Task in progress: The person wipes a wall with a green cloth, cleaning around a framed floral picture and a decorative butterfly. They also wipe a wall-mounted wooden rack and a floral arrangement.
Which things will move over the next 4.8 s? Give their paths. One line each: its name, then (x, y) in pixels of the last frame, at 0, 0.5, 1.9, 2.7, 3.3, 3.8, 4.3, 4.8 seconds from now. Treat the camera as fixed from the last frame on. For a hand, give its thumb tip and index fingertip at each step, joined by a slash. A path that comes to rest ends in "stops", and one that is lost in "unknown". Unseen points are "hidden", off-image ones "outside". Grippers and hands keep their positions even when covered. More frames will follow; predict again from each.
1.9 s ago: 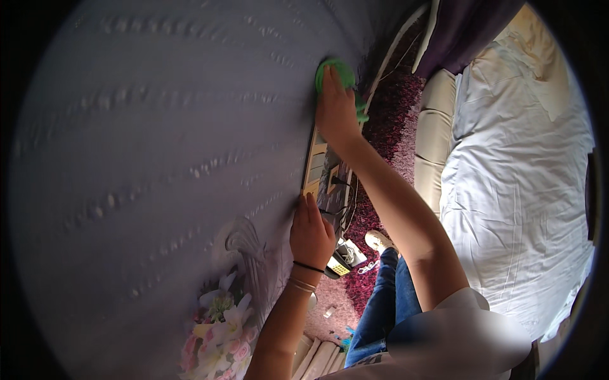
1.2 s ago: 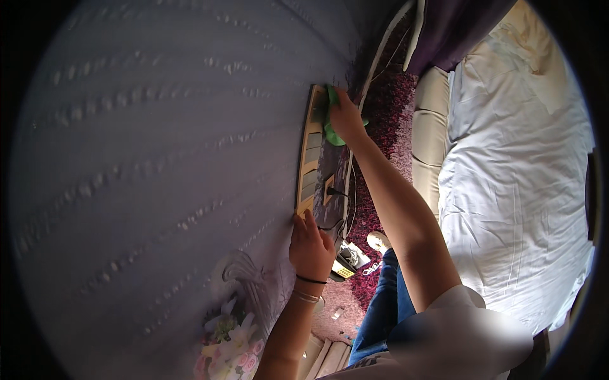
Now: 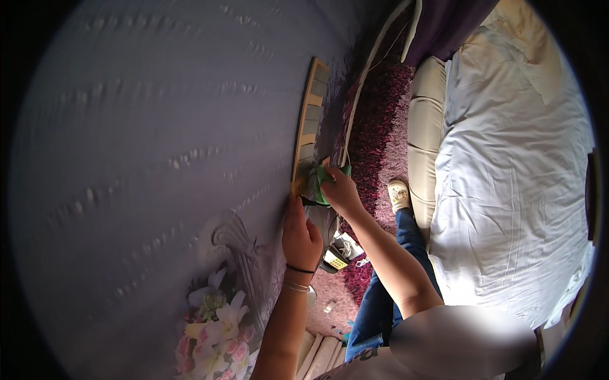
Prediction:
green cloth: (320, 182) (323, 183) (336, 177) (328, 143) (325, 144) (323, 123) (329, 134) (329, 143)
left hand: (308, 223)/(299, 199) (309, 232)/(301, 209) (308, 226)/(300, 205) (314, 216)/(297, 193) (318, 204)/(294, 181) (318, 190)/(294, 167) (316, 179)/(297, 152) (315, 178)/(296, 152)
right hand: (322, 186)/(319, 174) (313, 192)/(307, 177) (315, 177)/(312, 164) (321, 159)/(312, 140) (310, 164)/(296, 145) (316, 140)/(310, 116) (320, 150)/(317, 128) (322, 155)/(320, 138)

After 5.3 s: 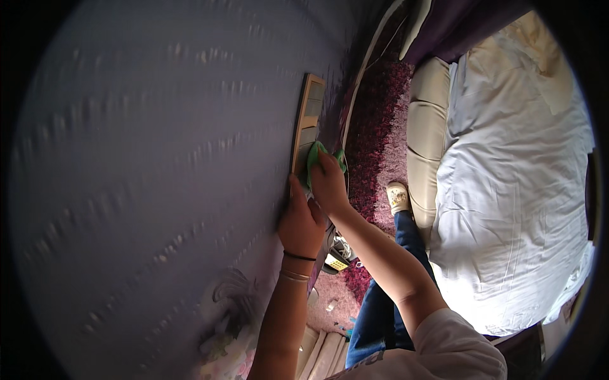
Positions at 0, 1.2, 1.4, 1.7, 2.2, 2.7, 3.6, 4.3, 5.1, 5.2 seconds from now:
green cloth: (321, 157) (321, 128) (333, 108) (332, 74) (333, 95) (317, 168) (328, 196) (307, 240) (313, 218) (315, 211)
left hand: (311, 202)/(290, 176) (314, 195)/(289, 175) (312, 195)/(290, 176) (310, 190)/(291, 175) (312, 191)/(290, 175) (308, 222)/(285, 200) (317, 276)/(297, 260) (289, 299)/(278, 288) (296, 305)/(287, 293) (296, 304)/(287, 293)
right hand: (317, 167)/(316, 150) (312, 148)/(307, 124) (311, 128)/(308, 98) (324, 91)/(316, 71) (331, 90)/(326, 77) (318, 162)/(311, 150) (305, 205)/(303, 204) (287, 252)/(288, 233) (292, 223)/(298, 204) (293, 218)/(299, 200)

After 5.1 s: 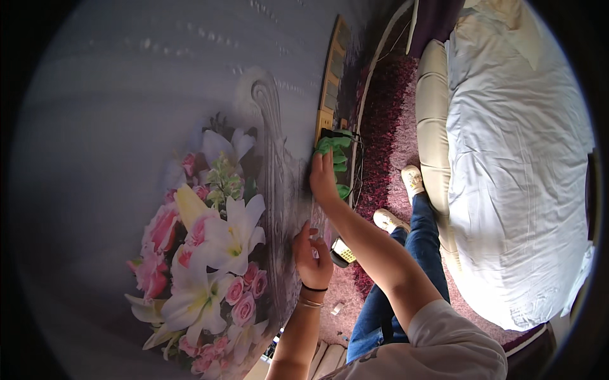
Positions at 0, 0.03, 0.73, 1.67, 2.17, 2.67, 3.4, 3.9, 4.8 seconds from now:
green cloth: (335, 157) (336, 151) (275, 231) outside outside (264, 304) (251, 320) (276, 277) outside
left hand: (314, 244)/(306, 223) (315, 243)/(306, 222) (295, 310)/(265, 300) outside outside/(182, 379) (267, 274)/(264, 272) (234, 320)/(230, 322) (266, 279)/(261, 280) outside
right hand: (314, 158)/(320, 143) (315, 155)/(321, 141) (251, 279)/(242, 245) outside outside (278, 335)/(267, 344) (270, 326)/(256, 337) (292, 316)/(274, 328) outside

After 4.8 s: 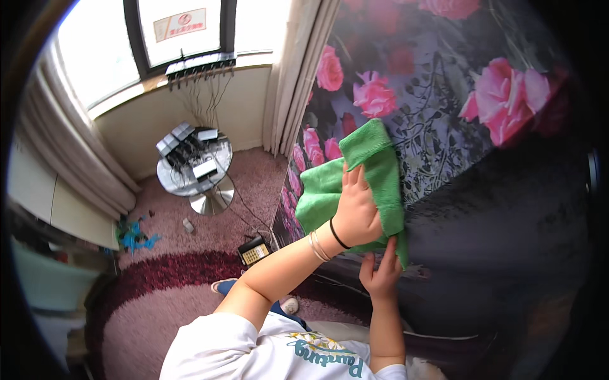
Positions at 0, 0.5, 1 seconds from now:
green cloth: (357, 185) (339, 205) (293, 286)
left hand: (389, 210)/(391, 180) (362, 227)/(376, 200) (294, 290)/(294, 289)
right hand: (370, 256)/(390, 236) (337, 253)/(362, 242) (275, 301)/(297, 303)

